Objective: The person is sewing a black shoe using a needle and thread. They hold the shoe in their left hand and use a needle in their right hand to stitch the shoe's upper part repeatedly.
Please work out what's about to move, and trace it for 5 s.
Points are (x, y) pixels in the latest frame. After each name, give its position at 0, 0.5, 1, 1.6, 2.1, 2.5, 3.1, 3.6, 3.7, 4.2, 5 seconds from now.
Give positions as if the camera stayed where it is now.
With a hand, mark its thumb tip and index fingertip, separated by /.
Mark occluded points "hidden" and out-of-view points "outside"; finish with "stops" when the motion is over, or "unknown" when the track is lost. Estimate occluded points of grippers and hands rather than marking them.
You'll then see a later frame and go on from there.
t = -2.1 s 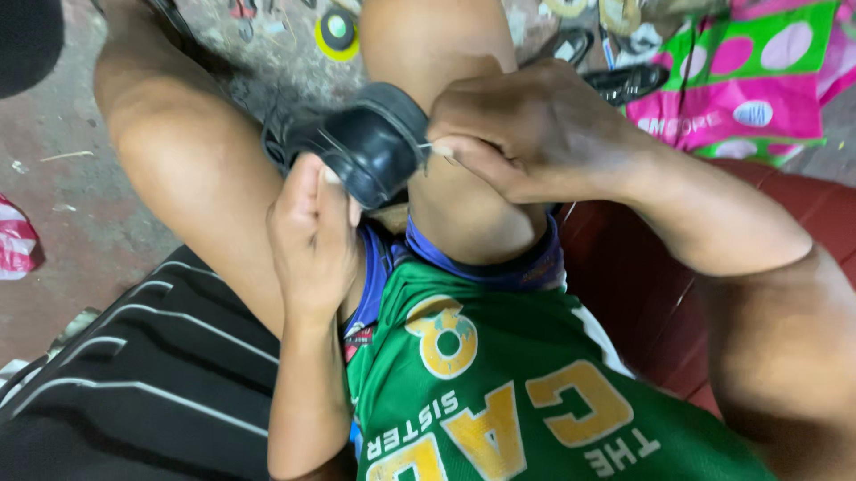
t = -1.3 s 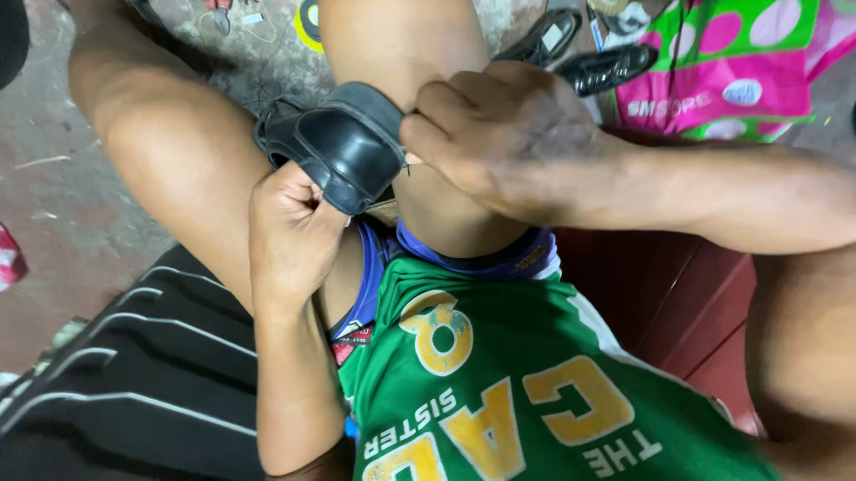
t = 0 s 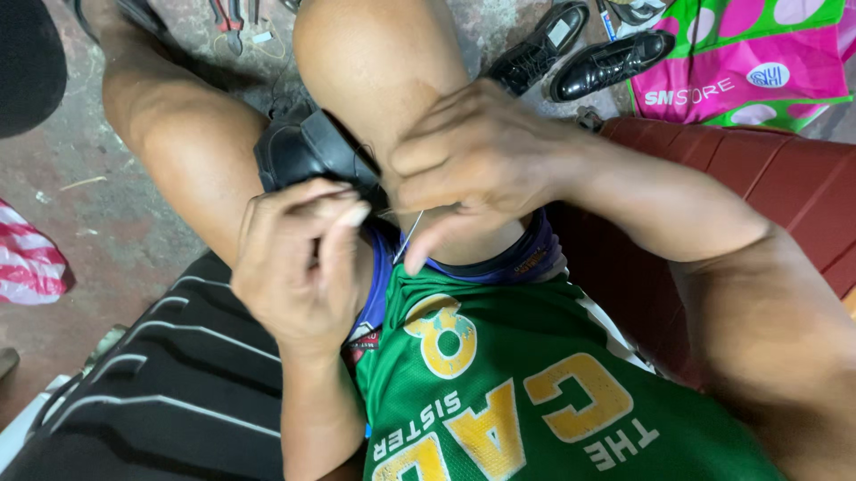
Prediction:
black leather shoe: (310, 158) (310, 158) (310, 158) (310, 158) (308, 172) (331, 159) (353, 149) (347, 145) (345, 143) (330, 148) (337, 147)
sewing awl needle with yellowish handle: hidden (434, 151) (383, 169) (457, 81) (411, 169) (418, 151) (461, 131) (438, 148) (466, 143) (408, 159) (468, 150)
thin dark thread: (391, 214) (392, 205) (327, 212) (389, 216) (396, 180) (410, 173) (277, 203) (440, 153) (437, 152) (394, 169) (415, 158)
left hand: (350, 201)/(337, 208) (303, 211)/(277, 169) (389, 202)/(286, 146) (411, 209)/(254, 148) (280, 213)/(273, 189) (324, 199)/(298, 242) (235, 231)/(248, 218) (359, 161)/(358, 156) (358, 165)/(353, 154) (346, 164)/(338, 157) (336, 166)/(320, 181)
right hand: (408, 233)/(424, 177) (428, 191)/(437, 195) (362, 212)/(366, 178) (487, 140)/(458, 68) (400, 213)/(349, 140) (380, 189)/(351, 124) (418, 177)/(396, 103) (410, 191)/(380, 87) (445, 194)/(418, 66) (404, 181)/(409, 131) (426, 172)/(437, 155)

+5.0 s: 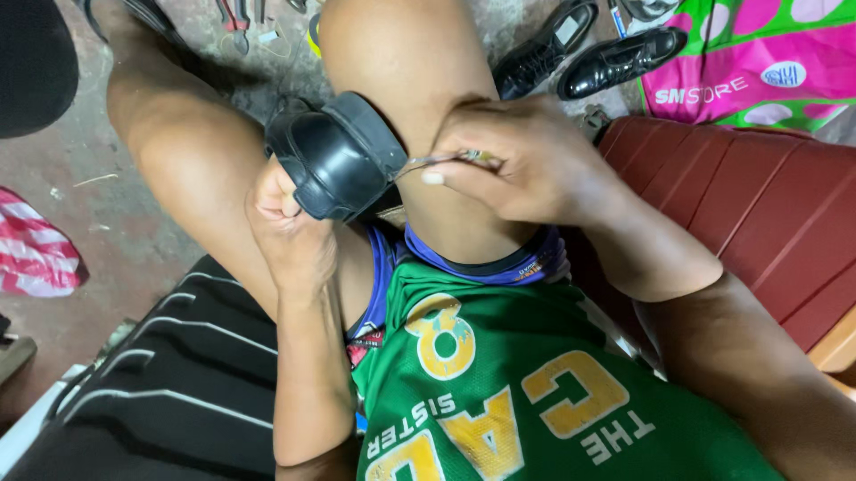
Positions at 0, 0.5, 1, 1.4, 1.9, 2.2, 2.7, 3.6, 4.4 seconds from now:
black leather shoe: (334, 156) (326, 167) (330, 176) (322, 172) (325, 174) (322, 171) (327, 166) (314, 173) (354, 163)
sewing awl needle with yellowish handle: (465, 156) (404, 167) (429, 125) (447, 95) (371, 180) (374, 173) hidden hidden (460, 143)
thin dark thread: (412, 166) (414, 164) (417, 163) (419, 162) hidden hidden hidden (375, 211) (440, 194)
left hand: (335, 173)/(319, 189) (364, 189)/(362, 187) (331, 211)/(339, 169) (309, 203)/(326, 165) (327, 203)/(335, 177) (332, 200)/(339, 178) (344, 199)/(345, 186) (329, 208)/(338, 198) (364, 206)/(352, 207)
right hand: (424, 179)/(435, 162) (360, 187)/(379, 181) (364, 139)/(382, 150) (473, 110)/(453, 97) (428, 194)/(377, 169) (446, 207)/(392, 159) (417, 209)/(403, 178) (370, 173)/(373, 166) (445, 149)/(451, 143)

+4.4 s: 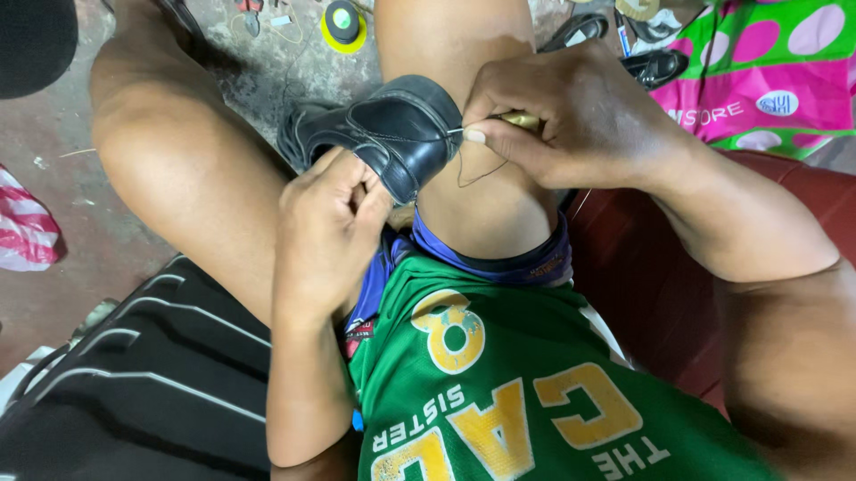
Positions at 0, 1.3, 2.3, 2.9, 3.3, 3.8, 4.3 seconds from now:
black leather shoe: (381, 136) (359, 148) (345, 148) (359, 150) (358, 137) stops
sewing awl needle with yellowish handle: (498, 123) (429, 146) hidden (504, 115) (510, 139) hidden hidden
thin dark thread: (471, 174) (439, 185) (426, 181) (437, 135) (430, 161) (453, 163) (487, 167)
left hand: (388, 180)/(375, 180) (346, 168)/(361, 179) (380, 174)/(375, 186) (358, 174)/(362, 172) (315, 220)/(304, 193) (391, 164)/(383, 170) (389, 200)/(374, 133)
right hand: (482, 128)/(488, 123) (444, 153)/(451, 135) (443, 166)/(435, 145) (463, 139)/(520, 107) (460, 164)/(491, 139) (455, 228)/(472, 196) (768, 161)/(705, 190)

